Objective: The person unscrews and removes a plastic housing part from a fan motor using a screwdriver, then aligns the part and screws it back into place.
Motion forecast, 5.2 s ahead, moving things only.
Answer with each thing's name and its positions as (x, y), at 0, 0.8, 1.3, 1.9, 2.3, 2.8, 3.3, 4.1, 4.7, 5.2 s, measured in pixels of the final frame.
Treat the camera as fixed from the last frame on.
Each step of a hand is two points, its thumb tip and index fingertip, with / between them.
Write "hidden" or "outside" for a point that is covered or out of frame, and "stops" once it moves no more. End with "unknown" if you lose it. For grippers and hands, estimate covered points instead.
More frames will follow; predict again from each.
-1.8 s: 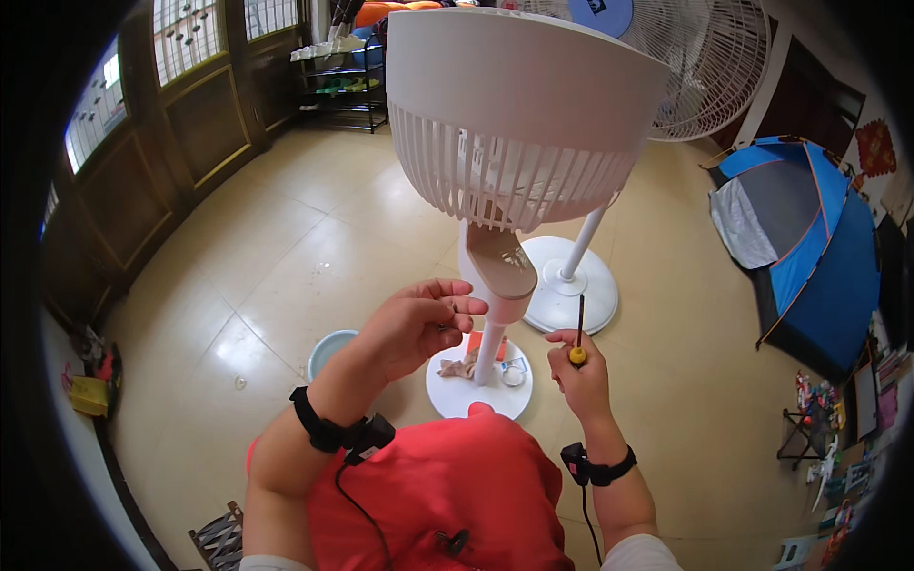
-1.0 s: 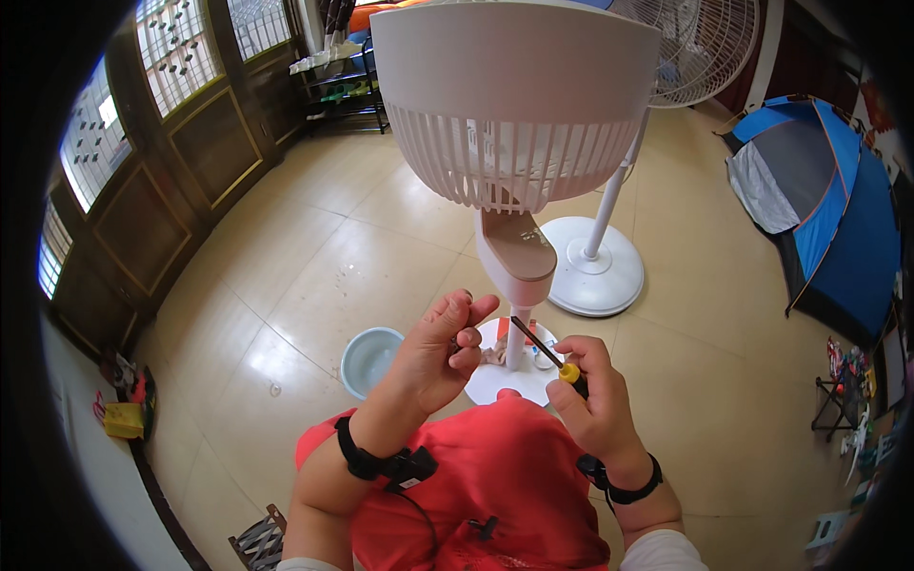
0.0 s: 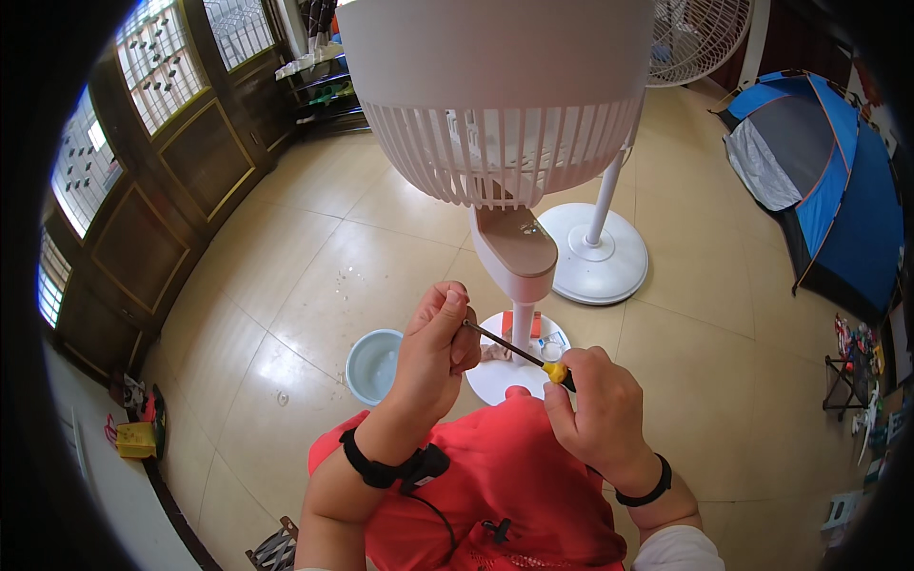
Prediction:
screwdriver with yellow and green handle: (533, 360) (532, 359) (532, 358) (548, 342) (533, 288) (491, 260) (483, 241) (491, 226) (497, 215) (501, 211)
white pedestal fan with slotted plastic housing: (504, 157) (504, 157) (504, 157) (504, 157) (504, 157) (504, 157) (508, 134) stops
small silver screw: (466, 323) (462, 326) (466, 324) (491, 293) (467, 211) (439, 157) (448, 124) (464, 113) (475, 106) (479, 96)
left hand: (456, 286)/(466, 298) (464, 292)/(459, 293) (446, 288)/(465, 293) (403, 275)/(444, 281) (330, 236)/(360, 214) (420, 39)/outside (462, 21)/outside (487, 37)/outside (513, 60)/outside (470, 48)/outside
right hand: (553, 386)/(567, 363) (560, 382)/(565, 358) (552, 381)/(556, 358) (559, 367)/(561, 347) (548, 322)/(548, 303) (506, 299)/(509, 278) (495, 283)/(494, 262) unknown

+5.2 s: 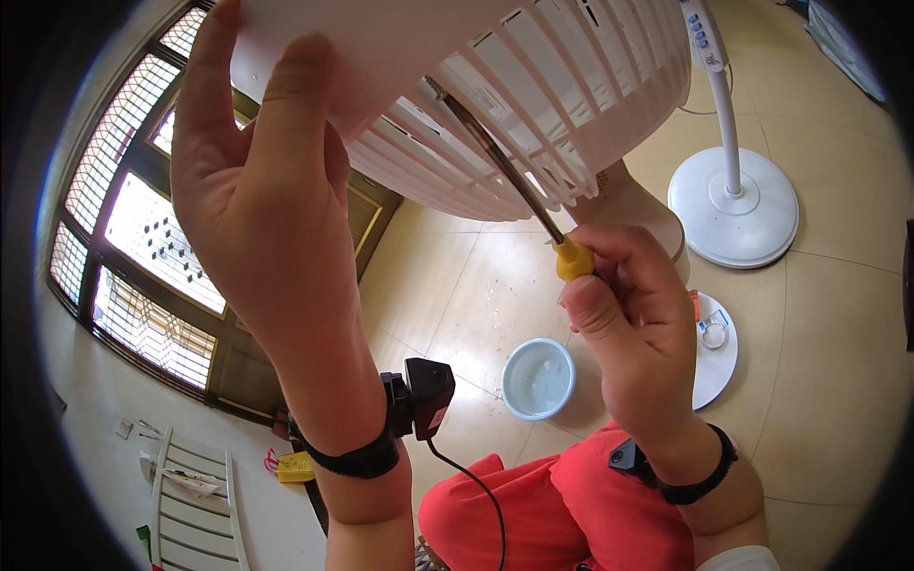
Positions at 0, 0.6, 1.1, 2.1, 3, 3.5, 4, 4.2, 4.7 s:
screwdriver with yellow and green handle: (544, 218) (547, 212) (544, 202) (573, 188) stops
white pedestal fan with slotted plastic housing: (534, 103) (535, 101) (535, 116) (565, 114) (569, 116) (571, 114) stops
left hand: (312, 62)/(258, 32) (318, 52)/(267, 18) (384, 30)/(317, 3) (322, 42)/(256, 7) (294, 8)/outside (309, 16)/outside (314, 6)/outside (316, 22)/outside outside
right hand: (567, 281)/(574, 255) (569, 272)/(575, 241) (571, 287)/(605, 236) (590, 267)/(596, 225) (612, 245)/(589, 220) (579, 256)/(593, 225) (603, 247)/(583, 227) (584, 262)/(592, 233) (637, 223)/(580, 256)

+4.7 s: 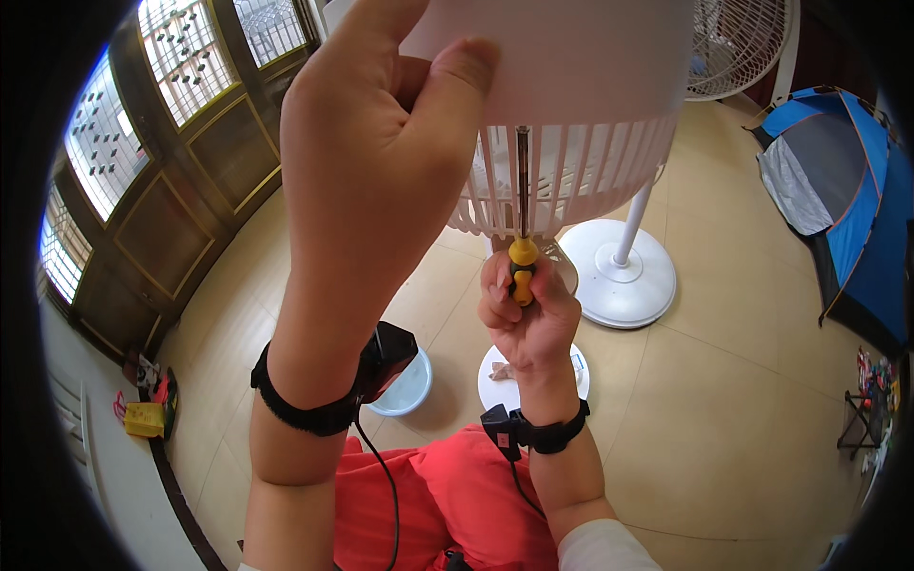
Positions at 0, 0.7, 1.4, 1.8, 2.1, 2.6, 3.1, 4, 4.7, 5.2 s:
left hand: (512, 20)/outside (484, 35)/outside (474, 50)/outside (473, 53)/outside (476, 48)/outside (467, 57)/outside (475, 55)/outside (478, 58)/outside (478, 58)/outside (471, 63)/outside
right hand: (557, 264)/(504, 275) (496, 275)/(525, 259) (533, 270)/(506, 261) (519, 285)/(529, 257) (553, 263)/(506, 260) (527, 275)/(504, 251) (552, 275)/(512, 257) (558, 259)/(507, 262) (514, 282)/(528, 256) (544, 269)/(499, 270)

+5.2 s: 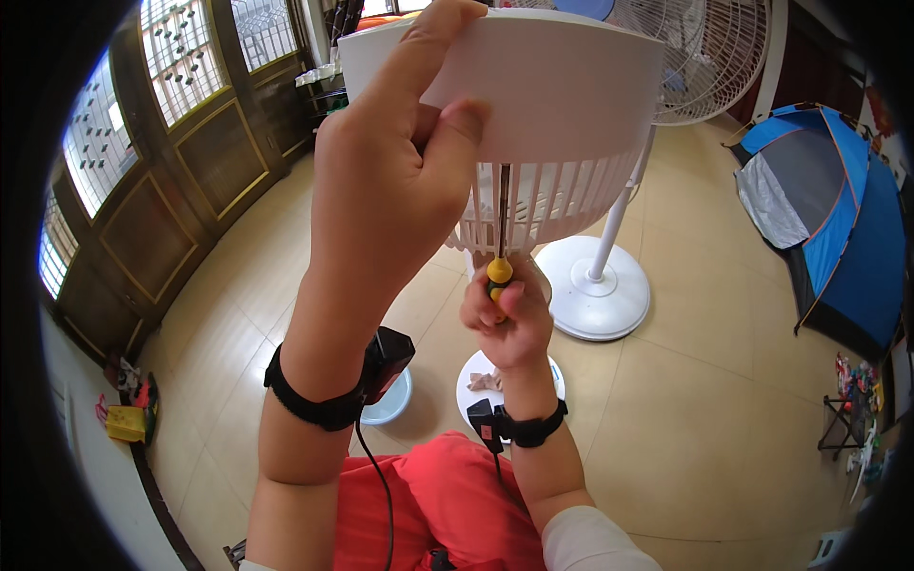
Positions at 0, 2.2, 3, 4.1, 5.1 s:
screwdriver with yellow and green handle: (501, 246) (484, 245) (487, 249) (482, 241) (487, 240)
left hand: (471, 110)/(467, 17) (449, 108)/(436, 20) (458, 98)/(441, 13) (476, 108)/(454, 13) (467, 107)/(443, 15)
right hand: (524, 284)/(483, 285) (459, 278)/(501, 285) (509, 289)/(484, 282) (518, 277)/(500, 260) (514, 290)/(504, 267)

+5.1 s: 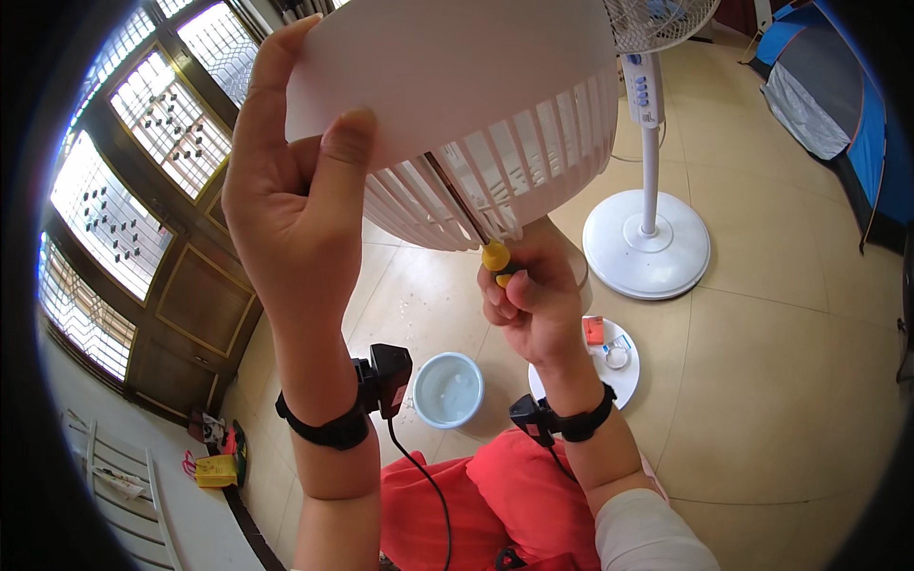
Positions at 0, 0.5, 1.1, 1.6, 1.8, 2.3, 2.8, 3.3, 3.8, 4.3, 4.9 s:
screwdriver with yellow and green handle: (478, 231) (477, 236) (475, 237) (481, 240) (481, 233) (482, 239) (530, 310) (513, 346) (496, 340) (491, 342) (503, 367)
white pedestal fan with slotted plastic housing: (491, 174) (493, 172) (491, 172) (494, 178) (490, 177) (488, 181) (462, 175) stops
left hand: (361, 111)/(300, 38) (357, 107)/(291, 36) (354, 111)/(297, 42) (358, 113)/(292, 47) (359, 116)/(295, 44) (356, 121)/(295, 41) (326, 270)/(339, 230) (430, 326)/(428, 306) (433, 318)/(438, 302) (416, 307)/(432, 291) (419, 321)/(437, 306)
right hand: (521, 279)/(508, 255) (478, 292)/(516, 273) (527, 276)/(504, 258) (493, 292)/(506, 265) (479, 288)/(515, 267) (515, 283)/(500, 265) (542, 353)/(551, 329) (518, 375)/(540, 357) (493, 367)/(516, 347) (487, 367)/(511, 346) (508, 396)/(530, 379)

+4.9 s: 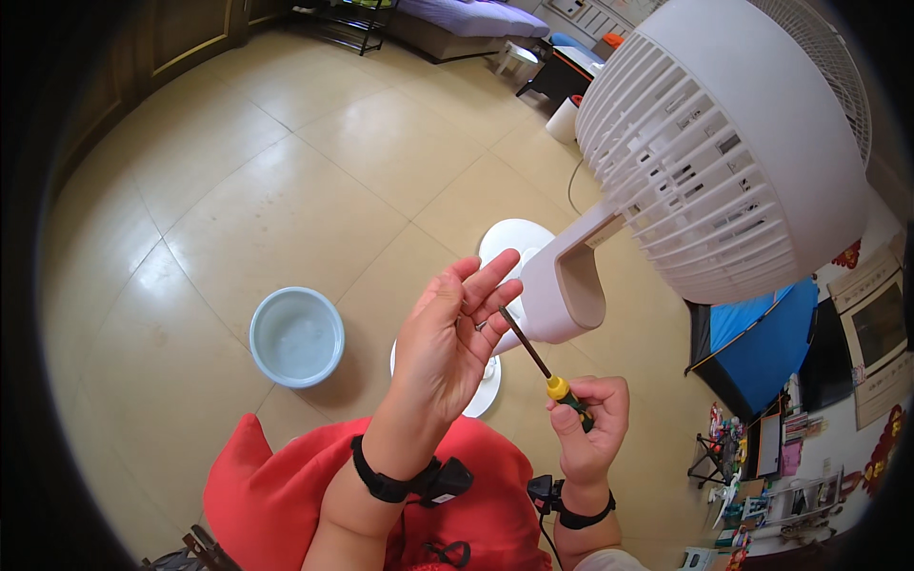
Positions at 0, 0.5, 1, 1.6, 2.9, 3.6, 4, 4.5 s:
screwdriver with yellow and green handle: (546, 371) (575, 391) (585, 392) (578, 395) (578, 399) (587, 405) (613, 401) (625, 393)
white pedestal fan with slotted plastic housing: (671, 193) (671, 193) (671, 193) (671, 193) (671, 193) (671, 193) (627, 190) (619, 190)
small silver screw: (480, 325) (501, 323) (523, 320) (542, 328) hidden (581, 346) (615, 341) (626, 339)
left hand: (448, 270)/(476, 262) (488, 293)/(503, 300) (511, 306)/(524, 303) (526, 308)/(543, 319) (556, 323)/(554, 332) (548, 287)/(534, 280) (587, 262)/(576, 225) (584, 250)/(584, 229)
right hand: (557, 406)/(578, 392) (586, 425)/(601, 413) (594, 422)/(606, 414) (587, 424)/(608, 416) (594, 426)/(600, 415) (607, 432)/(591, 415) (626, 429)/(615, 414) (638, 420)/(627, 408)

